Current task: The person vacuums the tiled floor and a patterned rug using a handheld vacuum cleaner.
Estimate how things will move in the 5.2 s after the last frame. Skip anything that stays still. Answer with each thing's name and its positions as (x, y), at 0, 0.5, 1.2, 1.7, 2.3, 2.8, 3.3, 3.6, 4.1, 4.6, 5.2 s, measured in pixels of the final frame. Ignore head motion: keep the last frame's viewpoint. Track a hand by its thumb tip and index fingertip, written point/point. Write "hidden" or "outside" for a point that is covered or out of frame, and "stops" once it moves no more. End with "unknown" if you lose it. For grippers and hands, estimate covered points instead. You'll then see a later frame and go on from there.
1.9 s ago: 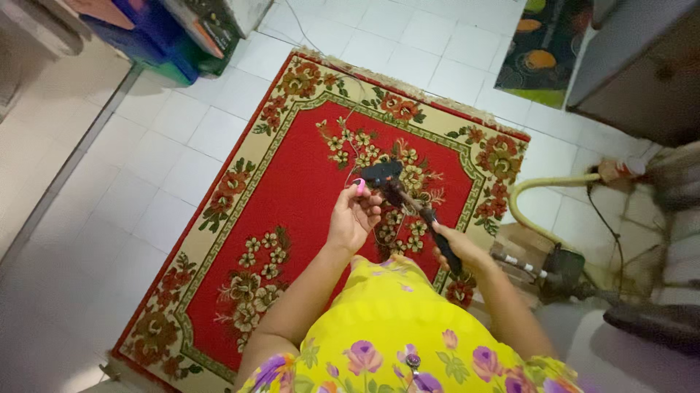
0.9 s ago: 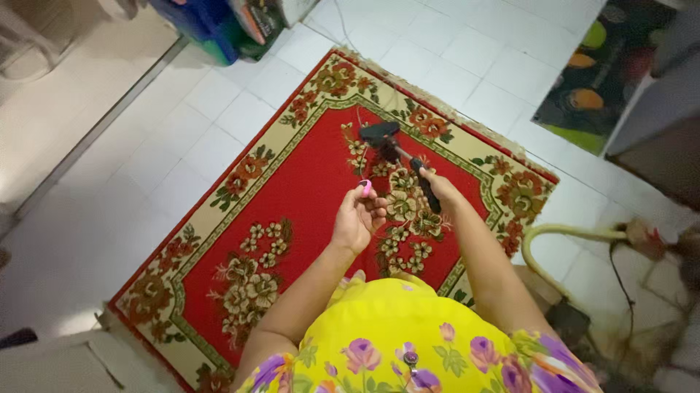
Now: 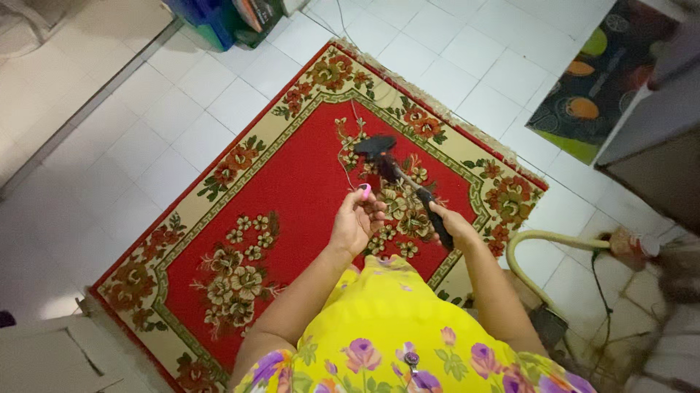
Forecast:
black stick vacuum cleaner: (394, 171) (381, 127) (358, 59) (361, 72) (372, 149) (377, 209) (369, 207) (368, 210) (379, 293) (396, 279) (393, 195)
left hand: (359, 192)/(369, 199) (351, 149)/(361, 157) (301, 89)/(310, 94) (303, 102)/(313, 109) (330, 175)/(340, 183) (324, 229)/(336, 236) (305, 267)/(317, 274) (306, 300)/(317, 307) (320, 330)/(333, 340) (342, 315)/(354, 324) (374, 251)/(387, 257)
right hand: (431, 203)/(431, 220) (405, 155)/(404, 174) (369, 85)/(369, 102) (376, 100)/(374, 118) (394, 181)/(392, 196) (401, 235)/(398, 259) (390, 234)/(388, 255) (382, 239)/(378, 255) (410, 327)/(408, 347) (449, 307)/(453, 325) (434, 211)/(435, 227)

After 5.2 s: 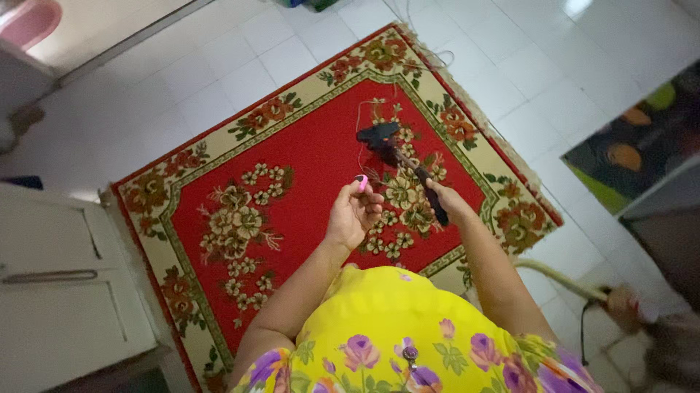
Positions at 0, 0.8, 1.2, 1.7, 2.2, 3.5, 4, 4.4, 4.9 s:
black stick vacuum cleaner: (395, 155) (409, 136) (424, 150) (409, 108) (384, 59) (459, 79) (477, 80) (426, 59) (377, 47)
left hand: (355, 183)/(366, 192) (384, 166)/(396, 173) (405, 156)/(413, 165) (404, 116)/(414, 122) (371, 75)/(384, 79) (466, 73)/(479, 76) (470, 72)/(483, 74) (438, 72)/(449, 74) (389, 90)/(401, 90)
right hand: (429, 181)/(425, 197) (441, 163)/(441, 178) (481, 180)/(484, 198) (455, 132)/(457, 149) (413, 77)/(416, 95) (517, 91)/(524, 105) (555, 64)/(560, 79) (475, 55)/(486, 69) (406, 56)/(412, 72)

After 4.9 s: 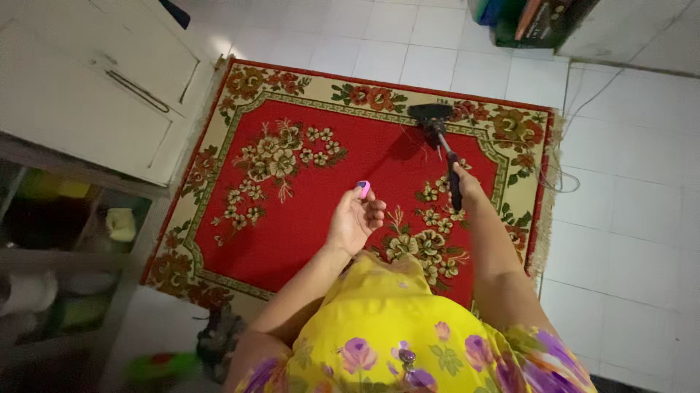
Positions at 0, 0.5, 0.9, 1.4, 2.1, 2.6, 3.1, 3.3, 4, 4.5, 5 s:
black stick vacuum cleaner: (437, 134) (442, 164) (463, 221) (480, 236) (423, 147) (420, 157) (453, 224) (457, 227) (398, 151) (385, 139) (417, 200)
left hand: (357, 188)/(369, 197) (374, 208)/(386, 217) (409, 237)/(421, 249) (422, 247)/(433, 258) (380, 185)/(391, 195) (387, 193)/(397, 204) (419, 229)/(428, 243) (423, 234)/(432, 247) (369, 189)/(379, 198) (358, 181)/(369, 190) (386, 225)/(398, 233)
right hand: (456, 163)/(449, 181) (482, 197)/(476, 215) (542, 280)/(532, 296) (587, 289)/(579, 308) (456, 182)/(456, 202) (441, 179)/(438, 198) (545, 271)/(540, 293) (561, 273)/(556, 294) (446, 181)/(444, 202) (411, 166)/(408, 187) (485, 238)/(484, 262)

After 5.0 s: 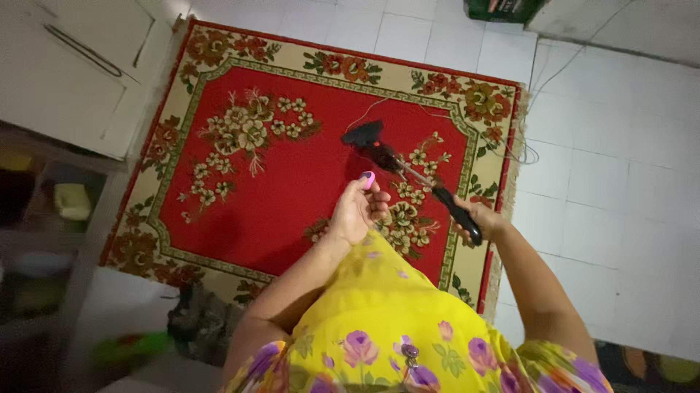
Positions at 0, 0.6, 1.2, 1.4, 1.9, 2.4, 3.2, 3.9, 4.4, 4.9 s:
black stick vacuum cleaner: (392, 162) (416, 191) (358, 119) (340, 98) (333, 86) (411, 133) (472, 159) (336, 147) (278, 131) (261, 133)
left hand: (362, 180)/(374, 189) (367, 217)/(378, 226) (334, 144)/(348, 154) (316, 122)/(330, 131) (320, 122)/(335, 127) (406, 163)/(418, 165) (457, 183)/(470, 184) (362, 190)/(377, 191) (296, 194)/(310, 198) (277, 206)/(291, 210)
right hand: (456, 197)/(454, 220) (508, 208)/(506, 234) (422, 124)/(419, 142) (395, 105)/(401, 127) (369, 105)/(372, 127) (461, 142)/(467, 166) (557, 115)/(571, 132) (379, 140)/(392, 158) (313, 133)/(325, 151) (297, 144)/(307, 161)

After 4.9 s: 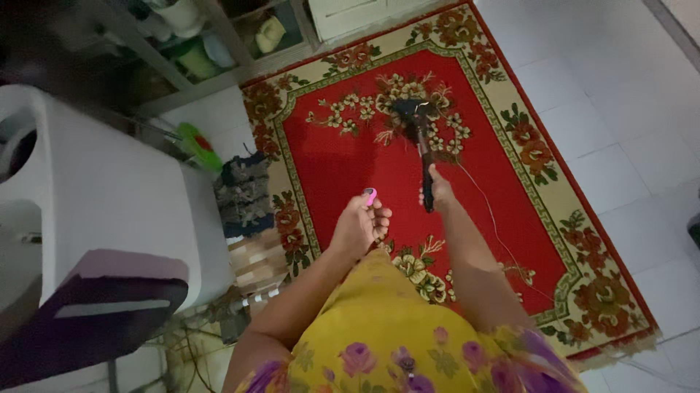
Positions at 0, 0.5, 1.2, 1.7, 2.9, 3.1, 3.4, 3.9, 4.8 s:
black stick vacuum cleaner: (419, 130) (422, 188) (439, 326) (454, 362) (380, 166) (372, 151) (370, 162) (394, 222) (376, 181)
left hand: (368, 194)/(373, 207) (393, 238)/(402, 251) (422, 382)/(432, 392) outside (337, 227)/(347, 238) (319, 213)/(326, 224) (313, 206)/(324, 215) (302, 196)/(313, 207) (313, 210)/(325, 219)
right hand: (432, 164)/(422, 183) (445, 236)/(433, 254) outside outside (412, 193)/(407, 216) (399, 176)/(394, 198) (401, 199)/(395, 221) (451, 280)/(444, 305) (414, 228)/(411, 250)

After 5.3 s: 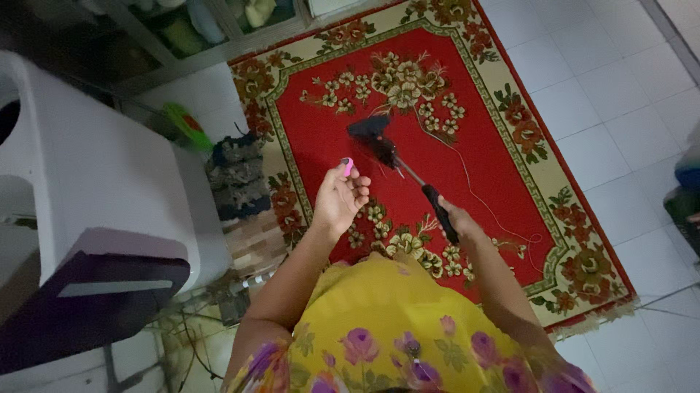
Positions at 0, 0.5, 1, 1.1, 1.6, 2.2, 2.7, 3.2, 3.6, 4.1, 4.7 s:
black stick vacuum cleaner: (388, 154) (361, 113) (375, 155) (384, 176) (424, 249) (446, 282) (383, 212) (336, 141) (327, 134) (328, 181) (315, 121)
left hand: (341, 165)/(351, 176) (307, 163)/(317, 175) (335, 179)/(345, 190) (354, 193)/(362, 203) (413, 275)/(424, 285) (439, 315)/(447, 331) (374, 259)/(383, 271) (292, 189)/(304, 203) (275, 177)/(287, 189) (286, 176)/(296, 187) (257, 151)/(266, 163)
right hand: (441, 197)/(439, 220) (392, 141)/(389, 164) (415, 201)/(412, 223) (431, 227)/(427, 249) (494, 320)/(488, 339) (546, 346)/(549, 372) (444, 259)/(440, 280) (372, 164)/(369, 188) (359, 164)/(355, 186) (338, 209)/(334, 214) (309, 151)/(313, 161)

